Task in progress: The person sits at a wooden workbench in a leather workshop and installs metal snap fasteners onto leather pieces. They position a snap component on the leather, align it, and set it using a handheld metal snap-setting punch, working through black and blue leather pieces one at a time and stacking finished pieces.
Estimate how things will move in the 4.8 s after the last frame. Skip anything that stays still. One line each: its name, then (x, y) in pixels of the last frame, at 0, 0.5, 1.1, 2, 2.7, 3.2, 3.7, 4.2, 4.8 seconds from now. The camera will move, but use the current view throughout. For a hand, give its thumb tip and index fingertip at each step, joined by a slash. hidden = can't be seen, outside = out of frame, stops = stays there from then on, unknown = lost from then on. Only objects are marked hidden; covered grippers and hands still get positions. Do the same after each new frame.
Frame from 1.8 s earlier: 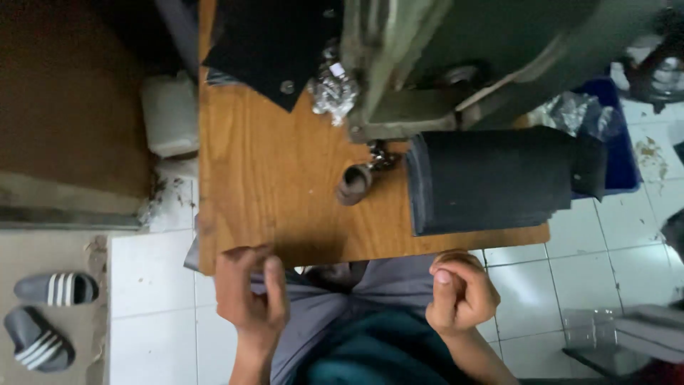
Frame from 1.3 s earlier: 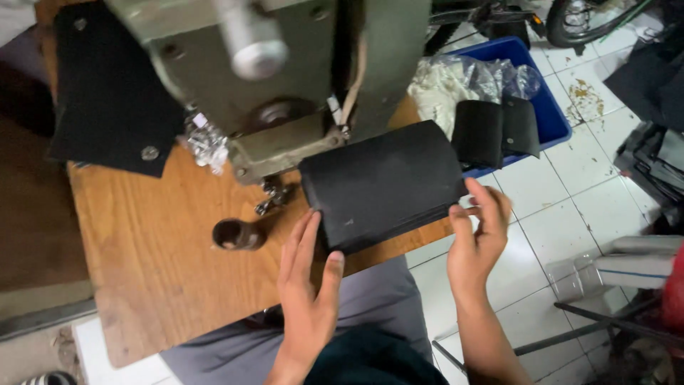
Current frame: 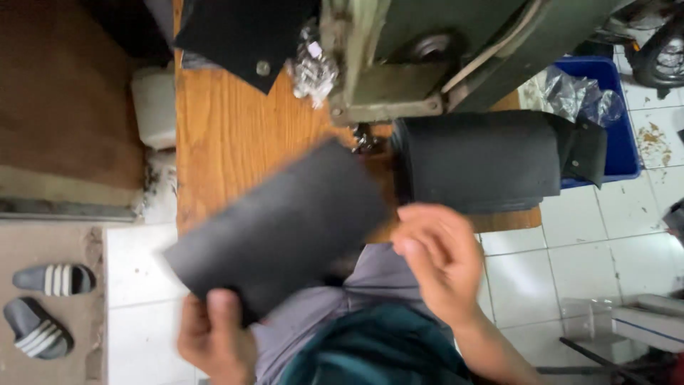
black leather piece with blue backing: (278, 230) (223, 223) (242, 210) (237, 210) (237, 210) (237, 210) (237, 210) (237, 210) (234, 216)
brown tubular metal punch: hidden (301, 157) (255, 106) stops
round metal snap fastener: hidden hidden hidden (338, 158) (294, 236) (277, 266) (277, 275) (287, 255) (224, 276)
left hand: (219, 300)/(223, 293) (190, 278)/(186, 267) (211, 266)/(185, 253) (237, 267)/(233, 253) (301, 241)/(307, 229) (293, 259)/(306, 252) (285, 276)/(293, 259) (202, 309)/(223, 302) (227, 283)/(239, 267)
right hand: (404, 245)/(411, 208) (284, 172)/(288, 145) (338, 155)/(335, 124) (351, 152)/(345, 138) (308, 241)/(304, 213) (279, 267)/(272, 256) (296, 277)/(288, 262) (304, 261)/(302, 244) (235, 268)/(236, 268)

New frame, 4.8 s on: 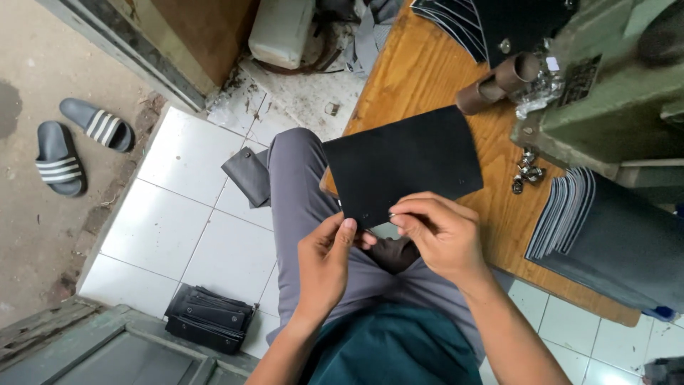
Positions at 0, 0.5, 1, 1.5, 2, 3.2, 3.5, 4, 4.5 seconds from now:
black leather piece with blue backing: (403, 164) (397, 156) (399, 153) (385, 155) (396, 152) (403, 152) (403, 152) (403, 152) (376, 162)
round metal snap fastener: (392, 216) (361, 216) (347, 205) (336, 196) (345, 188) (351, 187) (351, 187) (351, 187) (326, 189)
round metal snap fastener: hidden hidden hidden hidden (514, 180) (423, 261) (421, 259) (452, 238) (470, 194)
left hand: (353, 220)/(365, 211) (352, 214)/(364, 200) (354, 217)/(360, 196) (337, 203)/(328, 192) (345, 195)/(326, 177) (425, 269)/(417, 260) (420, 264)/(416, 259) (395, 243)/(400, 257) (315, 206)/(322, 208)
right hand: (392, 213)/(391, 213) (363, 209)/(364, 207) (369, 209)/(398, 200) (488, 185)/(501, 178) (513, 186)/(521, 188) (424, 265)/(433, 254) (423, 263)/(432, 257) (448, 250)/(461, 234) (471, 198)/(479, 191)

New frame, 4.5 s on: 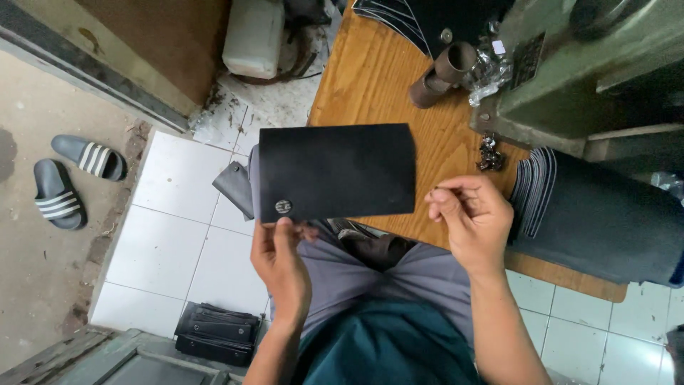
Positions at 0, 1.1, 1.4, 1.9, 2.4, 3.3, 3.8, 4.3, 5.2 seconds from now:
black leather piece with blue backing: (337, 171) (314, 182) (321, 185) (323, 184) (321, 183) (329, 188) (330, 186) (335, 211) (367, 200)
round metal snap fastener: (283, 206) (254, 223) (264, 234) (262, 234) (254, 229) (271, 239) (272, 237) (264, 210) (298, 195)
round metal snap fastener: (434, 191) (384, 231) (388, 230) (391, 231) (395, 236) (398, 233) (390, 225) (411, 224) (399, 147)
left hand: (284, 221)/(292, 223) (341, 236)/(337, 216) (353, 241)/(351, 221) (353, 241)/(351, 224) (346, 243)/(341, 219) (361, 242)/(359, 229) (359, 243)/(358, 238) (346, 251)/(355, 242) (300, 216)/(308, 233)
right hand: (435, 195)/(442, 187) (387, 235)/(386, 230) (391, 233)/(391, 229) (393, 235)/(393, 231) (397, 241)/(400, 237) (397, 238)/(418, 163) (393, 228)/(416, 164) (411, 230)/(411, 219) (429, 63)/(454, 47)

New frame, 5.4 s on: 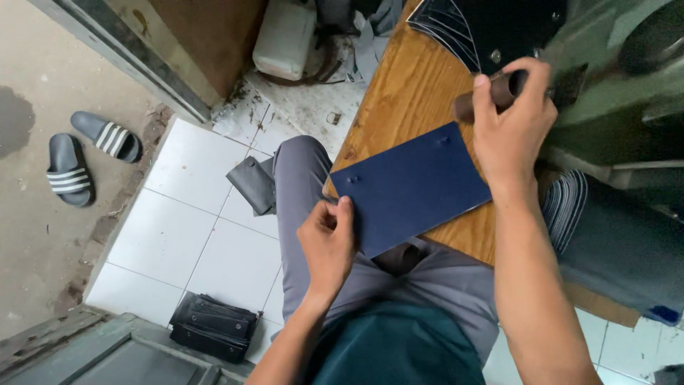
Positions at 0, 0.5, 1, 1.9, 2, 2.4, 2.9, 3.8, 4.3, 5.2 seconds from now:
black leather piece with blue backing: (410, 189) (395, 201) (405, 195) (410, 197) (414, 197) (419, 198) (421, 183) (412, 189) (422, 179) (421, 191)
brown tubular metal punch: (492, 96) (403, 170) (385, 159) (375, 165) (381, 167) (398, 155) (373, 169) (396, 146) (349, 179) (379, 163)
round metal snap fastener: (352, 179) (357, 176) (360, 171) (363, 174) (366, 174) (368, 170) (360, 172) (356, 170) hidden hidden
left hand: (345, 201)/(347, 225) (349, 188)/(323, 193) (363, 198)/(342, 164) (364, 199)/(334, 161) (364, 200)/(315, 160) (363, 201)/(329, 168) (369, 202)/(332, 170) (368, 200)/(333, 167) (373, 205)/(316, 172) (377, 207)/(349, 170)
right hand: (484, 79)/(508, 72) (386, 162)/(393, 147) (393, 127)/(385, 149) (390, 137)/(381, 161) (402, 147)/(390, 166) (432, 122)/(419, 139) (377, 143)/(369, 164) (432, 102)/(420, 119) (341, 160)/(338, 181) (370, 138)/(368, 163)

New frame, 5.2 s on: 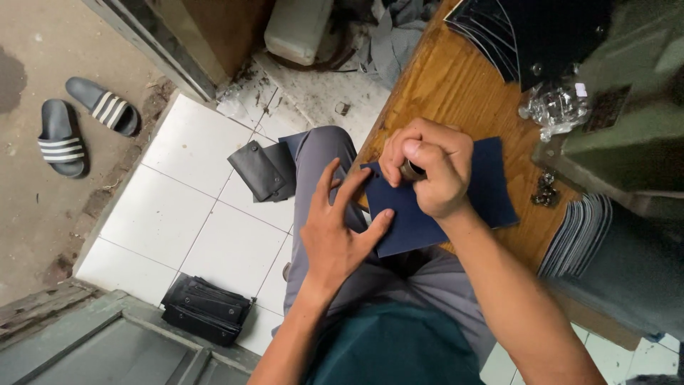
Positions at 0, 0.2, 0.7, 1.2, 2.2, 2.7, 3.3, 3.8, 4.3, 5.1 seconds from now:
black leather piece with blue backing: (440, 198) (445, 195) (443, 193) (440, 196) (412, 196) (400, 197) (395, 191) (402, 196) stops
brown tubular metal punch: (410, 169) (389, 173) (383, 167) (402, 165) (505, 217) (508, 161) (443, 142) (500, 183) (498, 171) (490, 165)
round metal snap fastener: hidden hidden hidden (378, 171) (357, 160) (347, 155) (354, 151) (347, 155) hidden hidden
left hand: (392, 209)/(368, 169) (393, 209)/(366, 167) (393, 207)/(362, 165) (391, 207)/(362, 160) (414, 225)/(410, 170) (441, 207)/(438, 156) (435, 202)/(435, 150) (438, 211)/(424, 147) (441, 216)/(425, 146) (443, 217)/(428, 148)
right hand: (403, 142)/(394, 167) (375, 146)/(379, 180) (364, 139)/(372, 174) (392, 138)/(390, 168) (537, 200)/(519, 206) (514, 129)/(493, 145) (434, 119)/(426, 146) (519, 169)/(489, 181) (535, 147)/(508, 160) (488, 138)/(468, 157)

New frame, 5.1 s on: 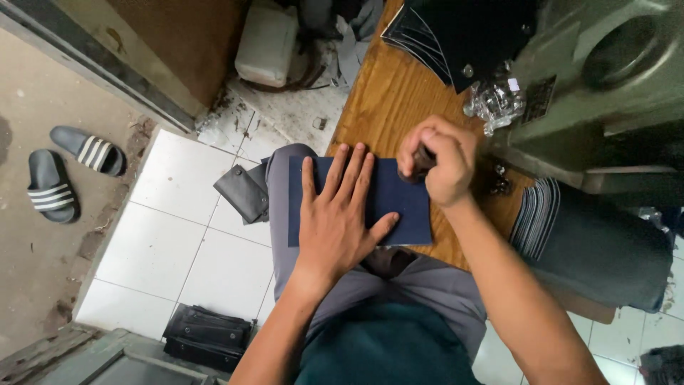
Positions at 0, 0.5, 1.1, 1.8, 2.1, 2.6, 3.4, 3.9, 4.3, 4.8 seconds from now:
black leather piece with blue backing: (360, 201) (358, 201) (356, 200) (359, 203) (371, 204) (344, 204) (417, 151) (468, 48) outside outside
brown tubular metal punch: (420, 160) (418, 165) (430, 155) (446, 176) (463, 179) (477, 173) (500, 173) (500, 173) (500, 173) (505, 137)
round metal snap fastener: hidden hidden hidden hidden (322, 169) (287, 168) (392, 82) outside outside outside
round metal snap fastener: hidden hidden (400, 171) (410, 174) (422, 174) (390, 167) hidden hidden outside outside
left hand: (398, 215)/(371, 152) (396, 213)/(370, 152) (394, 213)/(368, 150) (397, 214)/(369, 152) (304, 183)/(280, 151) (275, 210)/(284, 232) (352, 192)/(354, 167) (405, 74)/(394, 58) (419, 128)/(440, 78) (456, 161)/(444, 141)
right hand: (420, 134)/(407, 155) (415, 139)/(403, 157) (428, 131)/(415, 150) (460, 146)/(444, 160) (480, 149)/(467, 163) (497, 148)/(493, 143) (426, 216)/(411, 191) (424, 293)/(382, 265) (465, 286)/(461, 271) (600, 286)/(614, 281)

